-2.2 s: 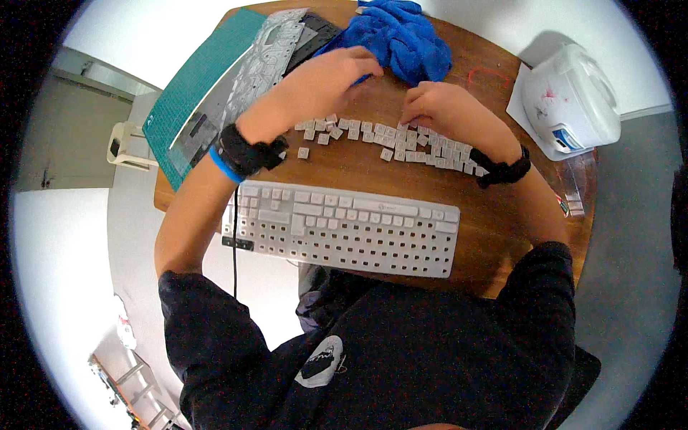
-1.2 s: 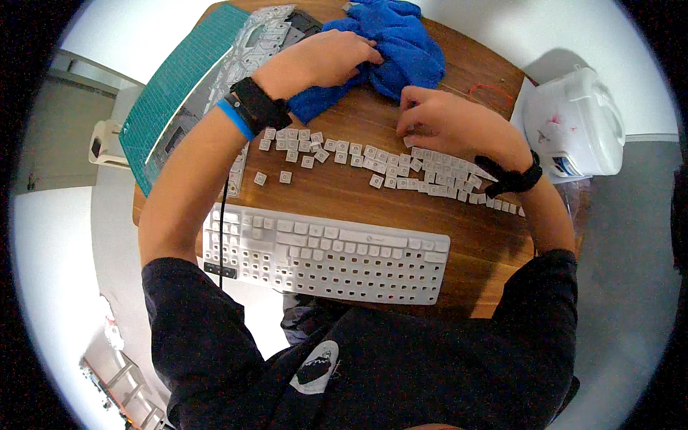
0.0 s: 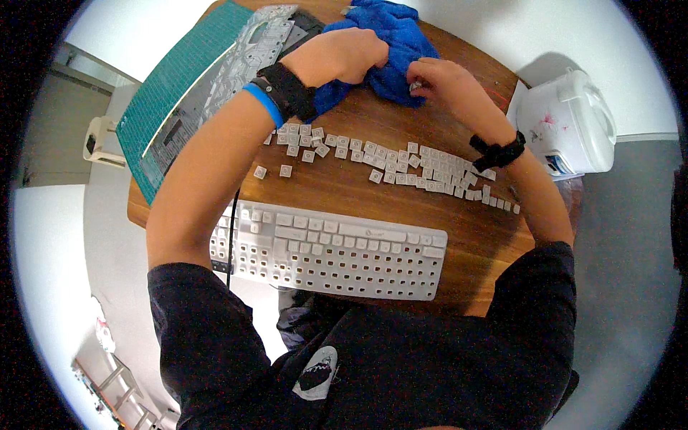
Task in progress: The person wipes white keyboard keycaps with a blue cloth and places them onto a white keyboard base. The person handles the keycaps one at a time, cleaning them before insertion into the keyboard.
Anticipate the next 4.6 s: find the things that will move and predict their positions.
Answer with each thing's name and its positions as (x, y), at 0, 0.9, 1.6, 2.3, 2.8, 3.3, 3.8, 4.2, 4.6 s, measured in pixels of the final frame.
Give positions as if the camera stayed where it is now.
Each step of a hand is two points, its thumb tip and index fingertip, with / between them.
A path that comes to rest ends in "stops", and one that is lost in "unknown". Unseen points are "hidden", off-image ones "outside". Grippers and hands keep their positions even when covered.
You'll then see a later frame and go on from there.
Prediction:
blue cloth: (389, 52) (387, 47) (387, 48) (393, 47) (391, 46) (397, 52) (393, 78) (394, 116) (394, 116)
white keycap: hidden (421, 93) (421, 93) (434, 85) (412, 79) (419, 73) (410, 128) (343, 193) (321, 214)
white keycap: (415, 85) (425, 71) (412, 64) hidden hidden hidden hidden (350, 192) (344, 215)
left hand: (356, 68)/(378, 63) (364, 67)/(372, 66) (363, 67)/(372, 65) (367, 65)/(377, 63) (362, 66)/(369, 64) (371, 64)/(368, 60) (351, 91)/(373, 65) (327, 197)/(336, 178) (315, 220)/(325, 210)
right hand: (416, 88)/(416, 81) (419, 79)/(422, 67) (413, 67)/(414, 63) (427, 93)/(427, 85) (414, 76)/(409, 70) (426, 79)/(419, 66) (415, 134)/(413, 122) (340, 210)/(339, 187) (344, 233)/(340, 213)

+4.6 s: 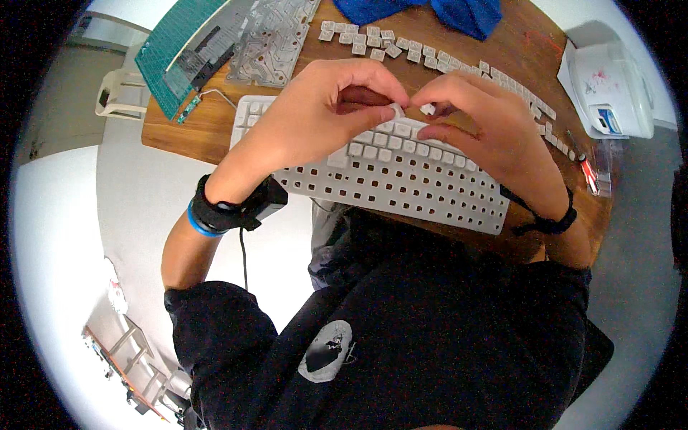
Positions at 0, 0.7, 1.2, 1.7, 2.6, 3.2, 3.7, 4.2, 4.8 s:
white keycap: (396, 111) (396, 157) (397, 158) (402, 159) (339, 137) (338, 139) (337, 139) (345, 148) (354, 159)
white keycap: (428, 109) (426, 155) (423, 158) (422, 160) (414, 157) (358, 161) (370, 160) (382, 145) (405, 154)
left hand: (387, 118)/(400, 107) (393, 166)/(405, 148) (392, 169)/(399, 153) (396, 170)/(395, 150) (335, 147)/(343, 128) (328, 149)/(337, 131) (330, 148)/(339, 128) (379, 157)/(369, 137) (341, 168)/(347, 152)
right hand: (425, 132)/(424, 106) (430, 168)/(431, 147) (429, 169)/(428, 149) (427, 171)/(427, 150) (416, 170)/(411, 154) (373, 168)/(365, 156) (373, 172)/(361, 156) (389, 152)/(384, 129) (412, 161)/(402, 148)

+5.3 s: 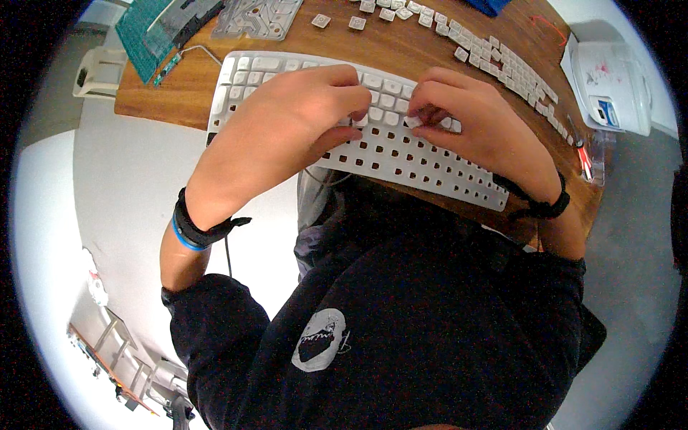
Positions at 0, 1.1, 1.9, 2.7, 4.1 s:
white keycap: (360, 121) hidden (350, 123) (324, 105) (327, 99)
left hand: (350, 132)/(348, 113) (342, 130)/(358, 112) (343, 132)/(355, 112) (309, 111)/(327, 95) (318, 102)/(335, 86)
right hand: (419, 129)/(416, 111) (425, 124)/(415, 106) (425, 144)/(414, 135) (436, 140)/(417, 126) (421, 133)/(417, 120)

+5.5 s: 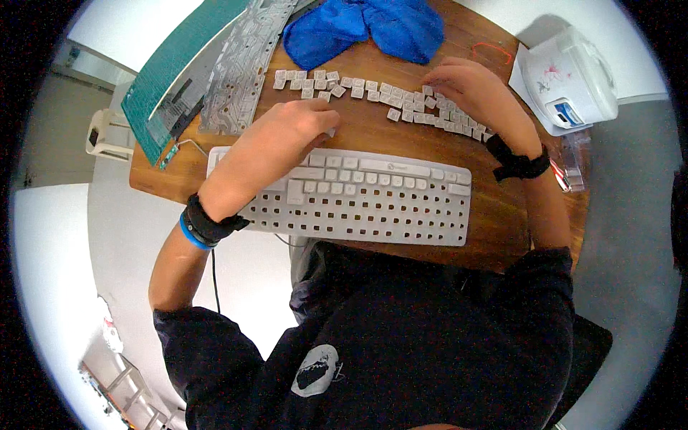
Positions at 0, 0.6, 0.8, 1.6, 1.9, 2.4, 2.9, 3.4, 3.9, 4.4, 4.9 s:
blue cloth: (365, 29) (365, 29) (365, 29) (365, 29) (365, 29) (388, 6) (391, 18) (389, 22) (386, 24) (383, 28) (390, 30)
white keycap: (428, 90) (412, 78) (393, 93) (381, 63) (395, 59) (371, 26) (381, 20) (381, 20) (377, 27) (372, 35) (367, 45)
white keycap: hidden hidden hidden (436, 89) (411, 62) hidden hidden hidden hidden (398, 8) (407, 14)
left hand: (320, 136)/(336, 124) (374, 112)/(381, 86) (396, 98)/(406, 82) (385, 61)/(392, 58) (398, 56)/(399, 58) (373, 23)/(376, 20) (380, 13)/(382, 12) (383, 14)/(375, 11) (398, 14)/(382, 24) (393, 7)/(388, 16) (371, 39)/(374, 38)
right hand: (433, 88)/(429, 80) (414, 83)/(415, 70) (396, 103)/(394, 84) (436, 87)/(431, 80) (413, 68)/(412, 59) (420, 41)/(416, 22) (395, 19)/outside (392, 18)/(387, 3) (391, 22)/(387, 7) (395, 13)/outside (406, 16)/(406, 7)

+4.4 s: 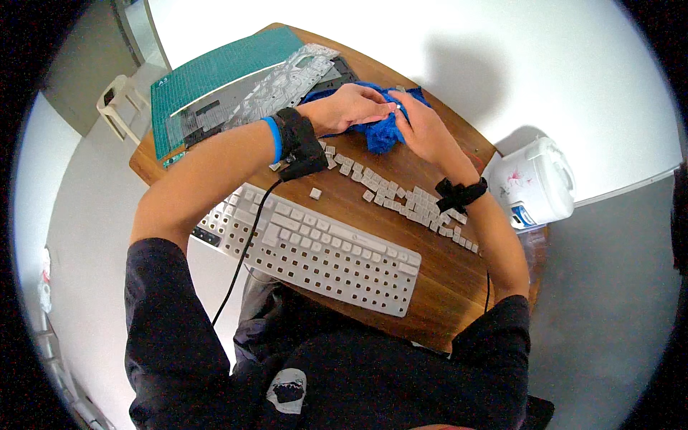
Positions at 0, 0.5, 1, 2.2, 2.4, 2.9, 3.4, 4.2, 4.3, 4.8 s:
blue cloth: (382, 121) (385, 126) (381, 156) stops
white keycap: (371, 124) (364, 133) (314, 221) (306, 243) stops
white keycap: (399, 106) (404, 114) (359, 217) (334, 250) (330, 250) (331, 251) (337, 250) hidden hidden hidden
left hand: (396, 105)/(390, 111) (369, 128)/(372, 128) (303, 226)/(322, 216) (304, 249)/(309, 235) (303, 249)/(307, 236) (303, 247)/(307, 234) (303, 247)/(307, 233) stops
right hand: (395, 110)/(390, 94) (403, 115)/(406, 107) (361, 228)/(355, 211) (341, 260)/(335, 244) (338, 258)/(334, 247) (338, 259)/(337, 247) (341, 257)/(340, 243) (343, 264)/(331, 251) (341, 263)/(331, 250) (344, 254)/(337, 243)

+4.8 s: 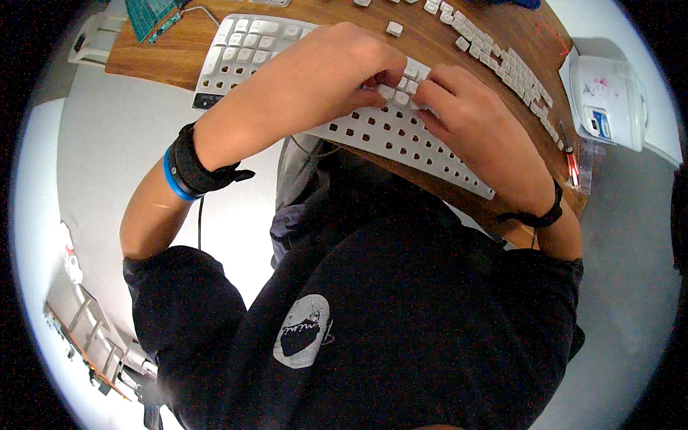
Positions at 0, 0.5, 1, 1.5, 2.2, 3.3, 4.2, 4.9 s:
white keycap: hidden hidden hidden (427, 88) (433, 110) (434, 110) (431, 112) (428, 114)
left hand: (380, 95)/(388, 76) (380, 96)/(388, 75) (372, 91)/(381, 74) (416, 89)/(423, 53) (369, 104)/(395, 81) (385, 103)/(395, 83) stops
right hand: (435, 114)/(425, 98) (434, 120)/(427, 109) (432, 110)/(419, 99) (432, 99)/(422, 74) (442, 120)/(438, 104) (444, 122)/(439, 104) (440, 126)/(441, 107) (439, 126)/(432, 108)

